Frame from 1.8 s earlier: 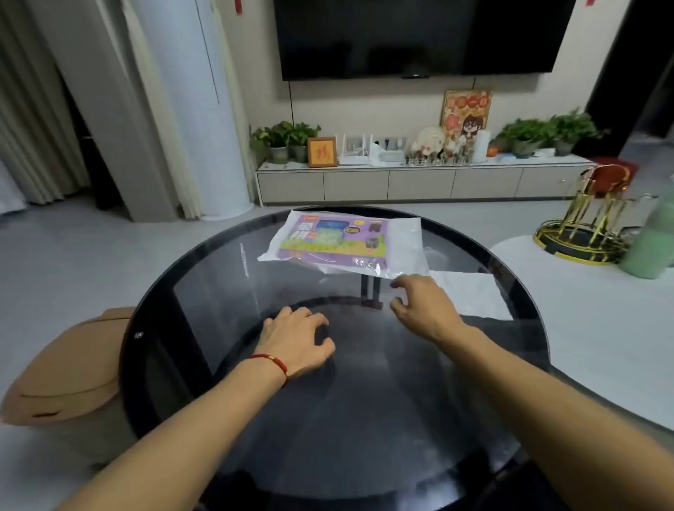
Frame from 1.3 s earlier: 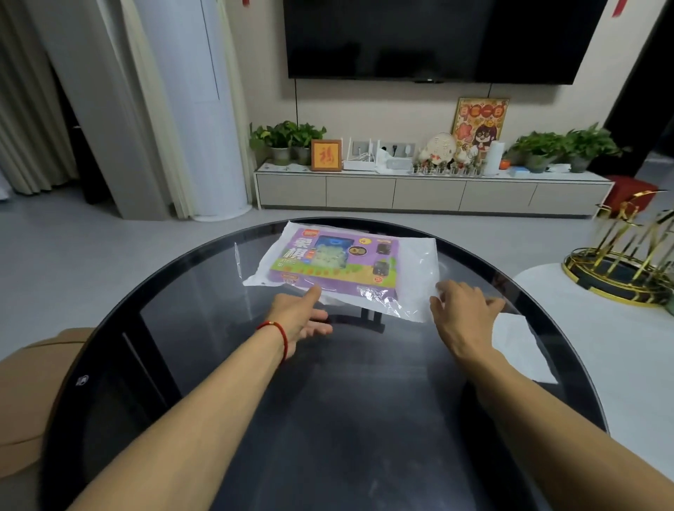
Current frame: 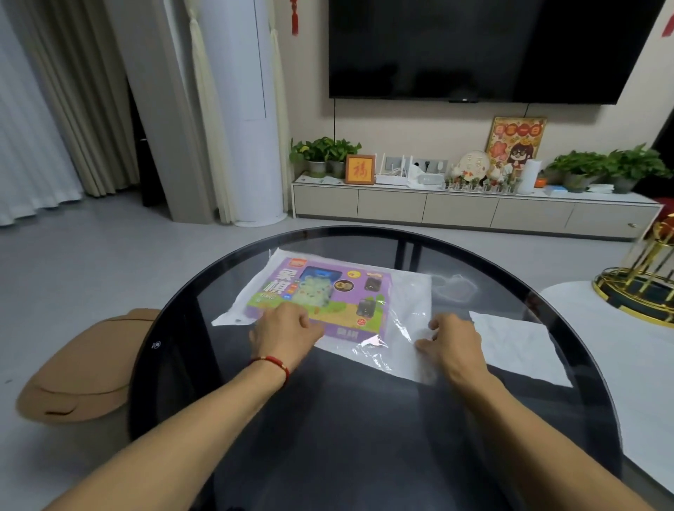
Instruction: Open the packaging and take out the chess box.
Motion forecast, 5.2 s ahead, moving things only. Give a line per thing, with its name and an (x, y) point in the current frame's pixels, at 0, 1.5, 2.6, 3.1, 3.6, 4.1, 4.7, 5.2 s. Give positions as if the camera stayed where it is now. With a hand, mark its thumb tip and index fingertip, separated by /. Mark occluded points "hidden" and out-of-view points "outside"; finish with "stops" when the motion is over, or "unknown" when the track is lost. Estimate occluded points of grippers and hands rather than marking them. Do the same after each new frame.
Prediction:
clear and white plastic bag: (335, 311) (338, 311) (343, 329) (332, 339) (304, 326) (244, 292) (283, 179) (397, 180)
purple cardboard game box: (321, 298) (334, 298) (362, 317) (371, 336) (392, 331) (395, 322) (370, 328) (365, 327)
left hand: (312, 326)/(300, 339) (273, 297)/(269, 305) (274, 308)/(272, 317) (272, 319)/(255, 304) (240, 321)/(218, 315) (161, 276)/(152, 268) (187, 107)/(194, 97) (283, 137)/(289, 133)
right hand: (419, 340)/(433, 331) (392, 313)/(401, 327) (419, 331)/(419, 334) (439, 318)/(450, 341) (457, 312)/(450, 309) (461, 321)/(453, 309) (427, 327)/(440, 324) (459, 303)/(465, 301)

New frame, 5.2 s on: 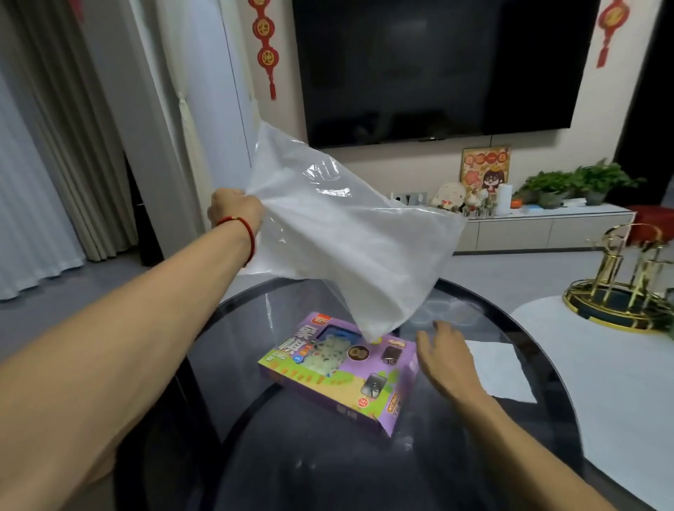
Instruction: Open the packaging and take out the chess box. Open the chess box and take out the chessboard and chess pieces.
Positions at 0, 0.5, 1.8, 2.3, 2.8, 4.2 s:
clear and white plastic bag: (342, 232) (480, 311) (627, 393) stops
purple cardboard game box: (342, 366) (342, 366) (339, 360) (320, 351) (313, 350) (323, 292)
left hand: (244, 206)/(251, 201) (395, 250)/(395, 241) (368, 421)/(368, 386) (343, 412)/(338, 376) (335, 375)/(329, 374) (295, 302)/(312, 293)
right hand: (421, 332)/(429, 330) (600, 341)/(591, 327) (429, 380)/(425, 393) (389, 375)/(372, 370) (354, 369)/(371, 373) (408, 371)/(418, 363)

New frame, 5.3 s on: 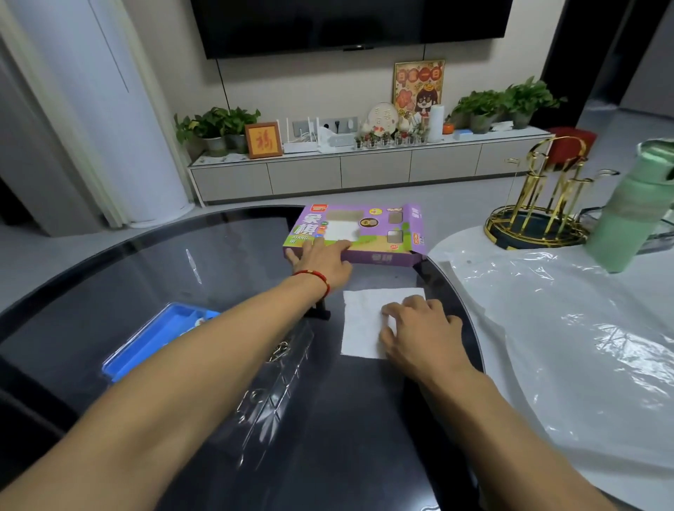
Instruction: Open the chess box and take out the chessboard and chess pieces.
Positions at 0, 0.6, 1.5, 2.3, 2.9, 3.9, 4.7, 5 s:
blue chess box with clear lid: (168, 339) (168, 339) (82, 411) (94, 407) (85, 402) (94, 409) (84, 404) (91, 406)
metal ring puzzle: (279, 351) (279, 351) hidden (249, 339) (317, 272) (287, 276) stops
metal ring puzzle: (251, 405) (251, 405) (251, 405) (251, 405) (251, 405) (226, 407) (331, 270) (320, 279)
left hand: (340, 263)/(345, 246) (250, 291)/(260, 273) (154, 403)/(164, 350) (168, 395)/(171, 347) (158, 399)/(171, 345) (172, 397)/(176, 347) (155, 403)/(173, 346) (166, 399)/(176, 349)
right hand: (388, 322)/(386, 313) (312, 338)/(303, 329) (223, 362)/(230, 341) (242, 346)/(239, 347) (311, 267)/(313, 271) (213, 426)/(223, 411) (355, 267)/(351, 264) (371, 305)/(386, 304)

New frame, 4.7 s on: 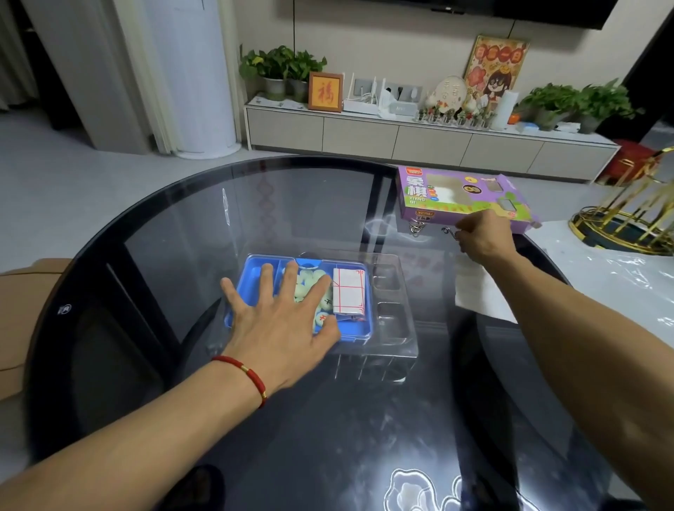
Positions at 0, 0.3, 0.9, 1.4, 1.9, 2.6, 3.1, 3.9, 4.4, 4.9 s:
clear plastic tray: (326, 311) (326, 311) (326, 311) (328, 327) (333, 353) (350, 353) stops
blue chess box with clear lid: (303, 298) (303, 299) (308, 306) (317, 307) (329, 332) (412, 258) (450, 262) (437, 261) (543, 233) (551, 251)
small white paper slip: hidden hidden hidden hidden hidden (348, 351) (346, 337) (206, 295) (388, 234) (442, 253)
white chessboard sheet with red grid: (349, 292) (349, 292) (351, 303) (367, 324) (383, 347) (431, 283) (468, 291) (455, 295) (543, 262) (550, 279)
left hand: (328, 314)/(321, 270) (328, 313)/(324, 272) (283, 305)/(277, 265) (238, 305)/(246, 301) (260, 301)/(267, 307) (306, 305)/(312, 299) (341, 330)/(349, 314) (195, 288)/(193, 269) (373, 235)/(382, 224) (434, 240)/(420, 226)
right hand: (463, 233)/(456, 231) (487, 270)/(496, 273) (367, 293)/(367, 276) (308, 308)/(322, 260) (305, 333)/(345, 284) (432, 230)/(437, 245) (477, 237)/(480, 252) (464, 235)/(468, 249) (596, 220)/(594, 240) (605, 236)/(589, 251)

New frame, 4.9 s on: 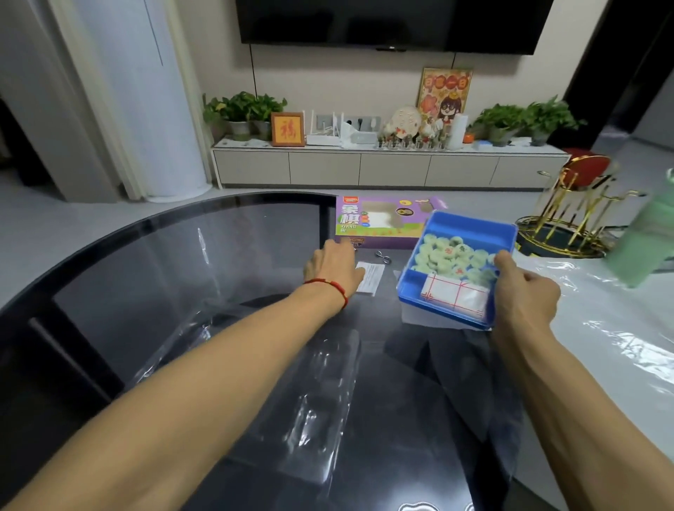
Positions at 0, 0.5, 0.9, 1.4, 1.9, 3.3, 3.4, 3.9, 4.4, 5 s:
clear plastic tray: (269, 395) (250, 387) (251, 303) (272, 240) (292, 210) (273, 216) stops
blue chess box with clear lid: (458, 268) (391, 269) (383, 272) (362, 285) (359, 282) (250, 359) (249, 359) (248, 356) (242, 348) (227, 340)
white chessboard sheet with red grid: (455, 295) (391, 296) (381, 303) (365, 313) (363, 313) (252, 395) (250, 396) (248, 391) (267, 377) (214, 377)
left hand: (356, 266)/(344, 254) (316, 426)/(331, 361) (237, 332)/(253, 300) (235, 260)/(262, 239) (264, 241)/(277, 211) (212, 333)/(201, 337) (212, 333)/(200, 335) (214, 333)/(194, 327) (294, 395)/(277, 319) (100, 337)/(116, 331)
right hand: (499, 249)/(493, 264) (429, 244)/(426, 260) (426, 245)/(431, 261) (392, 259)/(391, 277) (386, 255)/(385, 270) (271, 347)/(297, 341) (274, 347)/(299, 350) (290, 330)/(301, 347) (304, 336)/(302, 356) (207, 385)/(235, 373)

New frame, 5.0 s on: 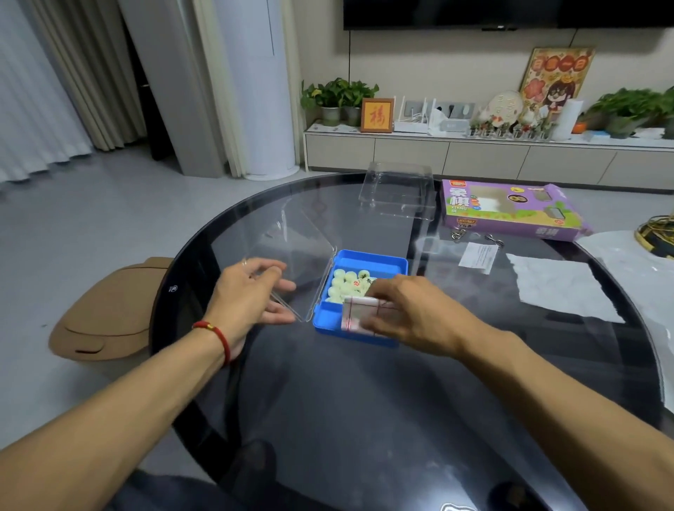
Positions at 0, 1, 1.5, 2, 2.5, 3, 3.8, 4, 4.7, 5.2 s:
blue chess box with clear lid: (361, 292) (304, 263) (315, 263) stops
white chessboard sheet with red grid: (364, 315) (393, 292) (379, 303) (352, 294) (349, 313) (361, 332) (400, 321) (400, 308) (390, 302) (376, 310)
left hand: (277, 271)/(285, 269) (354, 278)/(355, 237) (369, 264)/(360, 282) (345, 238)/(337, 265) (344, 267)/(343, 271) (362, 274)/(353, 289) (432, 305)/(399, 281) (413, 301)/(390, 284) (355, 266)/(358, 253) (350, 268)/(341, 248)
right hand: (360, 320)/(380, 316) (388, 273)/(377, 285) (390, 276)/(379, 278) (417, 246)/(404, 239) (389, 338)/(367, 256) (419, 296)/(393, 276) (387, 265)/(399, 286) (395, 260)/(395, 291) (414, 262)/(418, 255) (427, 261)/(437, 267)

